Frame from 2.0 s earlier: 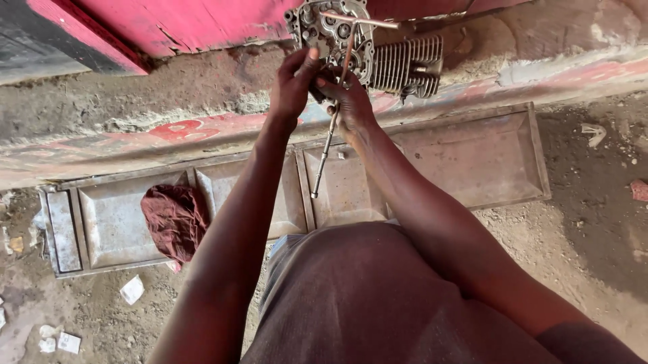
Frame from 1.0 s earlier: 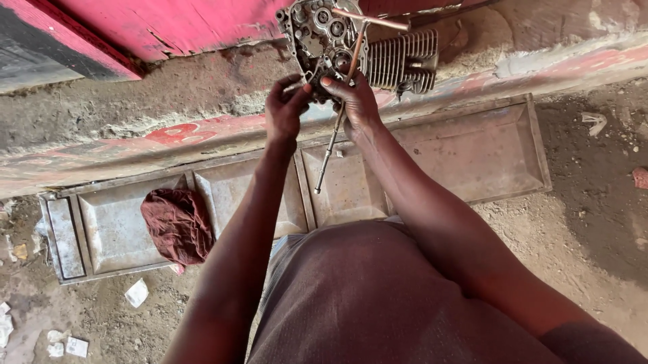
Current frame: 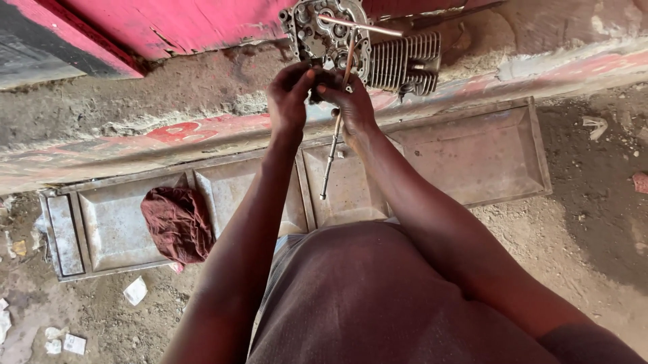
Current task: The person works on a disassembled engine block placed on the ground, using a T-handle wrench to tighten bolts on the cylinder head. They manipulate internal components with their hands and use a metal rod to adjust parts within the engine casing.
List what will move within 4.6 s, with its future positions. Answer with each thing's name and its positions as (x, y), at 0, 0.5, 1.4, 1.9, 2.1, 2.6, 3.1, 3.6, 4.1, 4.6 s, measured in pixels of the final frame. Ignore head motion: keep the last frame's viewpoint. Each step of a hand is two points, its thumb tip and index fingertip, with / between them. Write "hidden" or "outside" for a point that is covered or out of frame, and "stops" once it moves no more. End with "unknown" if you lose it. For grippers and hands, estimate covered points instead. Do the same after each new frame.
left hand: (313, 73)/(310, 64) (332, 99)/(331, 105) (318, 85)/(313, 83) (309, 84)/(305, 78) (324, 74)/(322, 61) (328, 97)/(327, 96) (310, 86)/(322, 90) (328, 90)/(313, 81) (321, 77)/(314, 69) (320, 73)/(310, 58)
right hand: (316, 90)/(332, 77) (323, 84)/(334, 77) (330, 82)/(343, 72) (320, 88)/(333, 72) (319, 90)/(334, 72) (327, 83)/(340, 69) (324, 88)/(338, 79) (333, 76)/(348, 65) (326, 83)/(341, 72) (333, 82)/(340, 73)

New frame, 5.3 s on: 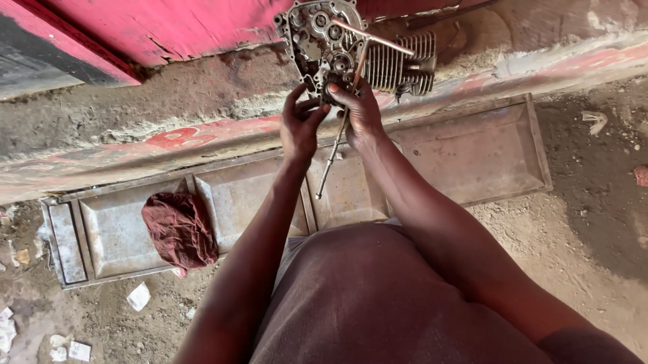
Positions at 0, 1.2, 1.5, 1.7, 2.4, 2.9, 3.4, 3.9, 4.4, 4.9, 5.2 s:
metal T-handle wrench: (352, 90) (352, 96) (360, 97) (355, 98) (362, 102) (357, 104) (368, 99) (372, 98) (370, 99) (363, 101) (376, 93)
small dark round gear assembly: (331, 93) (299, 87) (309, 85) (314, 87) (316, 87) (319, 89) (317, 84) (323, 81) (323, 81) (321, 80) (317, 77)
left hand: (331, 106)/(305, 84) (283, 77)/(288, 78) (294, 75)/(298, 74) (302, 78)/(306, 77) (304, 78)/(306, 75) (308, 81)/(308, 75) (301, 81)/(306, 78) (314, 88)/(314, 74) (313, 88)/(314, 75) (303, 81)/(310, 77) (301, 81)/(308, 76)
right hand: (326, 83)/(345, 75) (359, 114)/(353, 95) (366, 121)/(362, 89) (365, 120)/(359, 88) (372, 127)/(368, 96) (387, 132)/(388, 99) (372, 124)/(372, 93) (380, 123)/(378, 94) (379, 123)/(377, 95) (389, 124)/(390, 89) (382, 122)/(382, 89)

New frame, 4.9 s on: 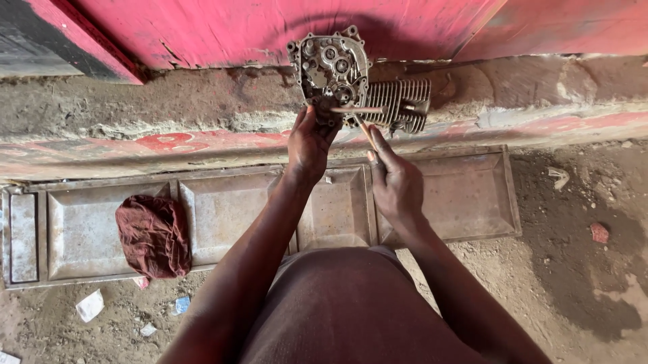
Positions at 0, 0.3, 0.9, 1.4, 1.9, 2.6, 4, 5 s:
metal T-handle wrench: (367, 132) (378, 127) (389, 125) (389, 132) (393, 124) (364, 120) (360, 134) (365, 132)
small dark round gear assembly: (325, 108) (322, 105) (324, 107) (318, 110) (330, 109) (331, 111) (329, 122) (333, 125)
left hand: (309, 107)/(316, 104) (307, 106)/(313, 103) (309, 109)/(314, 104) (303, 112)/(307, 106) (325, 119)/(326, 103) (322, 117)/(324, 104) (325, 130)/(307, 109) (337, 136)/(331, 109)
right hand: (387, 155)/(392, 125) (382, 153)/(385, 124) (394, 148)/(397, 115) (388, 153)/(396, 127) (377, 126)/(375, 116) (344, 114)/(349, 109) (341, 127)/(345, 118) (348, 126)/(349, 121)

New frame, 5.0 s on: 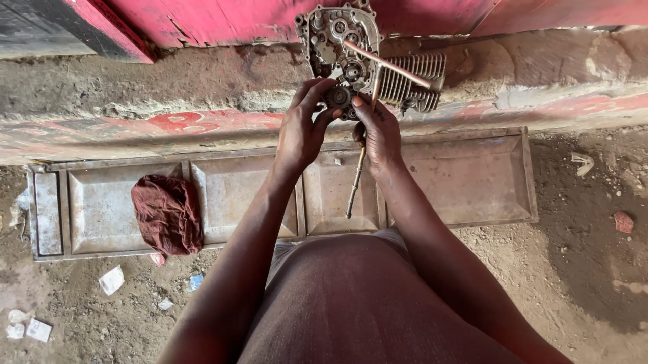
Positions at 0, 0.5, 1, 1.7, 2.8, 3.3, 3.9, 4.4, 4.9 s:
metal T-handle wrench: (373, 106) (373, 100) (378, 96) (374, 98) (379, 101) (367, 105) (357, 109) (350, 113) (346, 117)
small dark round gear assembly: (339, 98) (339, 92) (345, 87) (340, 91) (345, 94) (333, 98) (330, 100) stops
left hand: (342, 109)/(336, 80) (344, 104)/(335, 74) (347, 100)/(341, 70) (350, 104)/(332, 78) (319, 84)/(328, 93) (310, 90)/(333, 92) (306, 89)/(330, 90) (301, 89)/(323, 91) (306, 91)/(323, 92)
right hand: (355, 99)/(356, 94) (355, 94)/(355, 92) (361, 88)/(360, 84) (359, 89)/(358, 88) (363, 90)/(365, 88) (349, 102)/(346, 114) (349, 113)/(346, 101) (339, 117)/(332, 118) (337, 119)/(332, 128)

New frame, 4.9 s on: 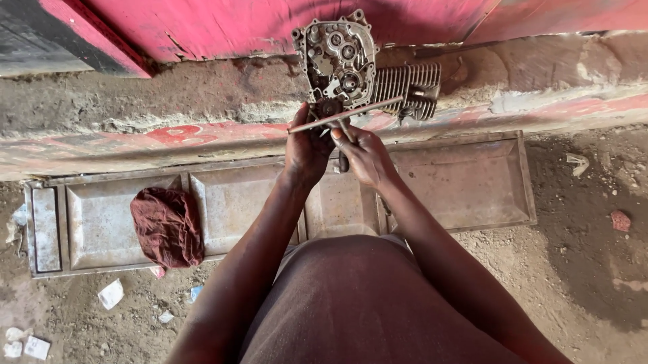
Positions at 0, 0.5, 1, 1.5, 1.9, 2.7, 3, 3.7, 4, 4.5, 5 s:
metal T-handle wrench: (346, 130) (342, 126) (352, 118) (349, 125) (353, 126) (335, 148) (363, 126) (341, 148) (347, 132) (341, 139) (336, 147)
right hand: (337, 133)/(333, 141) (330, 131)/(328, 144) (343, 120)/(340, 134) (338, 125)/(341, 150) (343, 128)/(345, 152) (326, 156)/(319, 149) (351, 125)/(346, 110) (333, 151)/(326, 145) (333, 133)/(329, 122) (334, 141)/(326, 130) (330, 155)/(322, 141)

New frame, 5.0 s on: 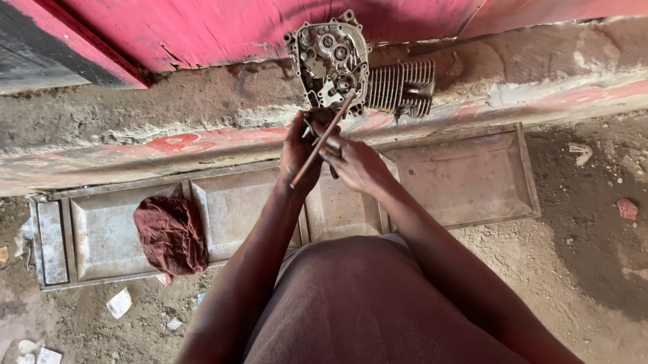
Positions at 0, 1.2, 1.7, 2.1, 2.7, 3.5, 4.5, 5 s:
metal T-handle wrench: (331, 149) (408, 160) (389, 157) (376, 131) (334, 117) (345, 83) (342, 38) (373, 23)
small dark round gear assembly: (320, 122) (304, 124) (310, 118) (315, 111) (295, 103) (295, 111) (315, 55) (322, 50)
left hand: (301, 113)/(317, 110) (288, 115)/(299, 116) (285, 106)/(309, 107) (293, 101)/(313, 101) (271, 92)/(290, 89) (278, 98)/(291, 102) (314, 56)/(293, 62) (320, 47)/(293, 57)
right hand: (326, 156)/(318, 143) (396, 156)/(400, 164) (405, 173)/(396, 174) (390, 150)/(376, 149) (348, 132)/(339, 123) (335, 93)/(335, 105) (331, 45)/(334, 46) (367, 21)/(364, 19)

